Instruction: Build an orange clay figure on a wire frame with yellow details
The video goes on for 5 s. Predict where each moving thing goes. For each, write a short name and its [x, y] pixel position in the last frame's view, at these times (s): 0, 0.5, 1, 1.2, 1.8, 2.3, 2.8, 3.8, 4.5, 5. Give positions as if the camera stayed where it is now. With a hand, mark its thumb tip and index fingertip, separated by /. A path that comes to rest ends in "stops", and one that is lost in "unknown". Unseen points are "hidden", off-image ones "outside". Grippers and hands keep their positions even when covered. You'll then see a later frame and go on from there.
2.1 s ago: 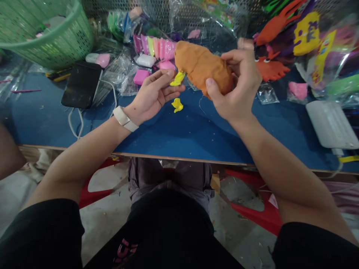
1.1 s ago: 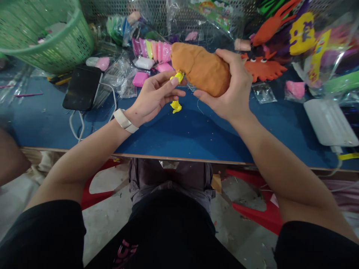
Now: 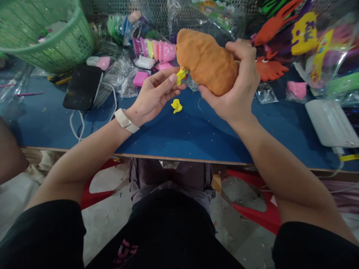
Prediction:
orange clay figure on wire frame: [206, 61] [201, 66] [197, 68] [196, 70] [195, 72] [197, 71] [195, 72] [209, 64] [200, 72] [199, 72]
yellow clay leg piece: [181, 75] [180, 83] [178, 84] [176, 84] [177, 85] [177, 86] [177, 88] [183, 75] [181, 81] [178, 82]
left hand: [176, 76]/[180, 71] [183, 84]/[180, 83] [186, 87]/[180, 84] [186, 87]/[178, 85] [181, 85]/[179, 87] [175, 81]/[179, 82] [182, 81]/[174, 86] [183, 91]/[178, 75] [183, 86]/[177, 87] [192, 82]/[172, 80]
right hand: [199, 87]/[218, 47] [196, 93]/[210, 55] [193, 95]/[204, 60] [193, 96]/[202, 62] [193, 97]/[201, 65] [194, 96]/[202, 65] [193, 97]/[200, 66] [198, 85]/[213, 57] [192, 90]/[206, 65] [192, 94]/[205, 65]

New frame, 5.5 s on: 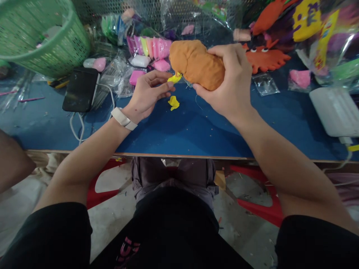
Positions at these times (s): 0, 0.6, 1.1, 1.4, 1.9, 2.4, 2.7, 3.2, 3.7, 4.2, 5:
left hand: [178, 83]/[170, 78] [173, 78]/[168, 78] [173, 81]/[172, 79] [176, 80]/[172, 79] [179, 80]/[174, 82] [181, 80]/[171, 81] [183, 85]/[170, 81] [179, 73]/[172, 78] [173, 71]/[171, 82] [174, 78]/[169, 82] [182, 84]/[172, 86]
right hand: [192, 86]/[202, 57] [190, 90]/[199, 59] [190, 89]/[199, 60] [190, 88]/[199, 57] [189, 88]/[199, 63] [188, 90]/[198, 62] [187, 91]/[197, 63] [187, 87]/[199, 62] [186, 90]/[197, 62] [188, 88]/[198, 61] [185, 90]/[195, 63]

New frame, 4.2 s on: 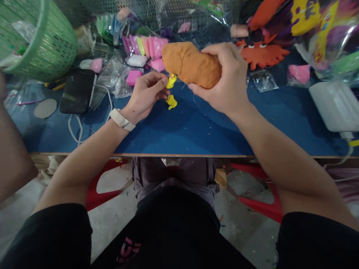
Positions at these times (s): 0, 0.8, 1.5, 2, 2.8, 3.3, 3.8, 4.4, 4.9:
orange clay figure on wire frame: [191, 64] [188, 67] [187, 68] [188, 69] [186, 65] [183, 69] [184, 69] stops
yellow clay leg piece: [171, 81] [169, 82] [168, 83] [167, 83] hidden hidden [163, 77] [165, 82] [166, 86]
left hand: [171, 77]/[166, 81] [179, 83]/[170, 86] [180, 77]/[171, 86] [172, 69]/[173, 80] [170, 73]/[163, 70] [172, 72]/[164, 71] [173, 74]/[167, 71] [180, 78]/[168, 69] [172, 71]/[167, 70]
right hand: [186, 86]/[195, 59] [183, 89]/[192, 61] [182, 90]/[191, 62] [179, 90]/[192, 64] [179, 88]/[190, 62] [176, 92]/[187, 65] [177, 91]/[188, 66] [177, 87]/[193, 72] [177, 85]/[193, 69]

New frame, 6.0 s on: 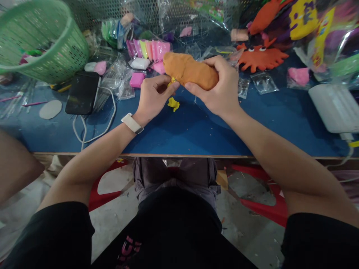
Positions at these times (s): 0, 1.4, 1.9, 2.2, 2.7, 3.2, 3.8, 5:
orange clay figure on wire frame: [191, 71] [192, 71] [194, 70] [194, 70] [195, 74] [187, 80] [193, 71] [184, 96]
yellow clay leg piece: [173, 80] hidden [177, 84] [177, 84] [178, 88] [175, 94] [179, 85] [169, 108]
small yellow clay piece: [173, 105] [173, 105] [173, 105] [173, 105] [173, 105] [173, 105] [171, 105] [156, 70]
right hand: [182, 85]/[197, 73] [188, 86]/[198, 73] [192, 84]/[200, 71] [190, 84]/[200, 72] [189, 87]/[201, 73] [186, 94]/[197, 79] [193, 82]/[204, 72] [191, 94]/[192, 65]

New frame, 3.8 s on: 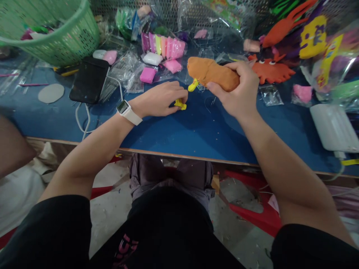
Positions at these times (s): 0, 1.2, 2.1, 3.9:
orange clay figure on wire frame: [213, 74] [202, 98] [202, 98] [219, 38]
yellow clay leg piece: [193, 85] [181, 107] hidden [193, 82]
small yellow clay piece: [181, 105] [175, 67] [210, 88] hidden
left hand: [181, 108]/[184, 107] [181, 69]/[180, 67] [205, 91]/[208, 81] [211, 36]/outside
right hand: [206, 85]/[218, 76] [204, 96]/[210, 68] [211, 93]/[207, 83] unknown

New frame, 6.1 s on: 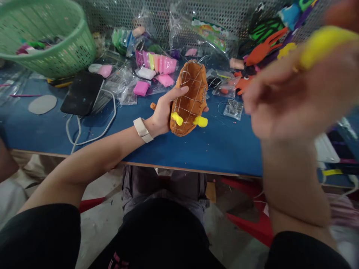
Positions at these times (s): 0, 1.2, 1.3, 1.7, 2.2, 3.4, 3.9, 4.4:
orange clay figure on wire frame: [188, 98] [190, 98] [191, 98] [191, 98] [188, 89] [195, 108] [188, 95] [213, 92]
yellow clay leg piece: [177, 119] [184, 122] [185, 123] [184, 124] [177, 121] hidden hidden hidden
small yellow clay piece: [328, 45] [210, 91] [211, 91] [217, 88] [228, 94] [215, 103] [212, 116] hidden
left hand: [187, 85]/[202, 91] [192, 89]/[196, 80] [194, 91]/[198, 80] [189, 94]/[198, 85] [189, 88]/[196, 77] [195, 117]/[205, 101] [183, 109]/[177, 106] [184, 112]/[178, 98]
right hand: [276, 76]/[258, 81] [197, 98]/[207, 85] [201, 95]/[208, 86] [212, 91]/[210, 82] [231, 76]/[224, 88] [193, 106]/[204, 101] [219, 103]/[210, 118] [224, 101]/[211, 113]

